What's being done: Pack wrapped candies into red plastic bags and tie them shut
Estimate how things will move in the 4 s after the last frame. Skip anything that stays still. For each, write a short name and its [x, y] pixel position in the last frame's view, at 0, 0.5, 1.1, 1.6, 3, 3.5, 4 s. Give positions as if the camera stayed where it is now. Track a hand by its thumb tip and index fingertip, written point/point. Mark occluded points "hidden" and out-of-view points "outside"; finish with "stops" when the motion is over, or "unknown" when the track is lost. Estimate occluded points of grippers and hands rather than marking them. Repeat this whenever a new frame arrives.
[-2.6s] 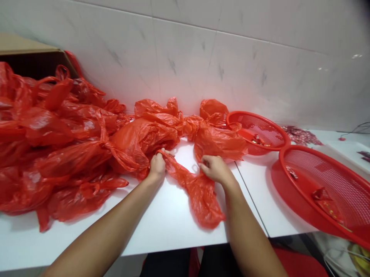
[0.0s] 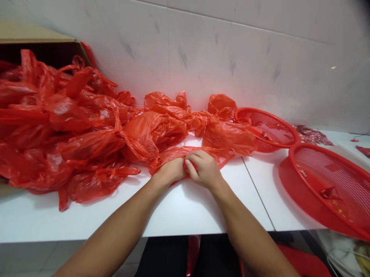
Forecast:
red plastic bag: [188, 159] [203, 174] [217, 195] [214, 191] [232, 186] [231, 185] [230, 184]
handful of wrapped candies: [302, 173] [302, 173] [302, 173] [302, 173] [302, 173] [303, 168] [303, 163]
left hand: [190, 168]/[186, 166] [200, 188]/[207, 176] [201, 197]/[207, 188] [202, 195]/[209, 187] [213, 202]/[223, 193] [213, 198]/[223, 192] [212, 198]/[223, 191]
right hand: [193, 162]/[189, 163] [210, 183]/[207, 165] [258, 185]/[256, 188] [233, 173]/[228, 171] [302, 164]/[297, 165] unknown

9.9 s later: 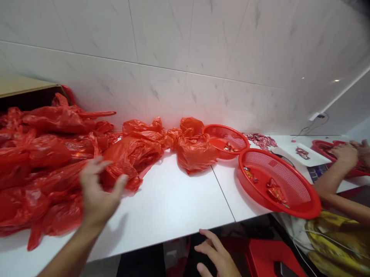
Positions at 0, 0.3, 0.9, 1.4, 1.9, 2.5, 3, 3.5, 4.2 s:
red plastic bag: [172, 138] [172, 138] [175, 139] [198, 180] [214, 206] [238, 209] [244, 219] [239, 220] [235, 202]
left hand: [138, 180]/[133, 171] [179, 186]/[182, 177] [178, 151]/[177, 146] [186, 201]/[185, 199] [178, 195]/[181, 191] [203, 192]/[216, 189] [229, 232]/[242, 226] [220, 218]/[230, 206] [202, 196]/[204, 189]
right hand: [199, 266]/[195, 250] [207, 246]/[206, 226] [197, 255]/[195, 219] [215, 242]/[218, 209] [231, 212]/[230, 210] [249, 223]/[246, 212] [247, 226]/[240, 217] [236, 228]/[237, 241] [273, 256]/[292, 255]

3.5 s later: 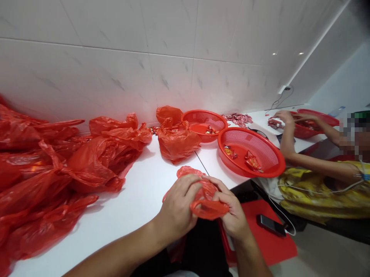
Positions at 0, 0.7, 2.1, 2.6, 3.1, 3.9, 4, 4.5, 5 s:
red plastic bag: [203, 197] [207, 182] [187, 186] [186, 186] [185, 181] [175, 188] [176, 188] [208, 248] [206, 267]
handful of wrapped candies: [230, 152] [230, 152] [230, 152] hidden hidden [178, 185] [179, 185] [187, 228] hidden
left hand: [198, 199]/[205, 186] [182, 183]/[184, 176] [182, 197]/[182, 177] [183, 197]/[182, 179] [183, 191]/[183, 177] [154, 186]/[154, 175] [156, 183]/[159, 174] [122, 266]/[129, 272] [199, 257]/[219, 259]
right hand: [212, 204]/[213, 214] [238, 218]/[249, 213] [231, 141]/[230, 142] unknown

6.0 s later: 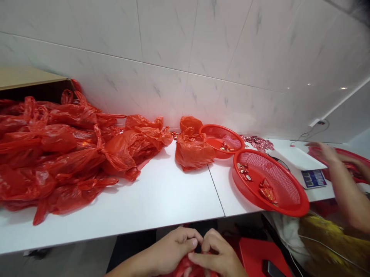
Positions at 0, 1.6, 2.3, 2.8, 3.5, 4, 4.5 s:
red plastic bag: [190, 269] [153, 247] [39, 115] [62, 117] stops
left hand: [204, 243]/[205, 253] outside/[177, 245] [91, 156]/[64, 128] [186, 151]/[191, 146] [193, 169]/[196, 169] [189, 157]/[188, 149] [179, 136]/[178, 131]
right hand: [194, 257]/[196, 263] outside [204, 234]/[200, 221] [199, 221]/[197, 203] [207, 202]/[218, 184] [195, 174]/[200, 167] [201, 173]/[203, 168]

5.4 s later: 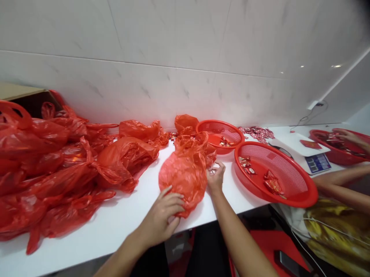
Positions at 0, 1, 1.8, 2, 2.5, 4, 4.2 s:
red plastic bag: [184, 178] [186, 209] [211, 198] [210, 198] [207, 200] [203, 189] [203, 188]
handful of wrapped candies: [246, 165] [246, 165] [246, 165] [246, 165] [246, 165] hidden [248, 157]
left hand: [173, 218]/[184, 218] [182, 190]/[201, 171] [203, 202]/[207, 202] [198, 212]/[195, 196] [191, 221]/[199, 192] [190, 199]/[194, 181] [191, 200]/[194, 181]
right hand: [207, 170]/[213, 161] [207, 199]/[201, 206] [234, 212]/[227, 218] [250, 212]/[244, 213] [211, 201]/[213, 185] unknown

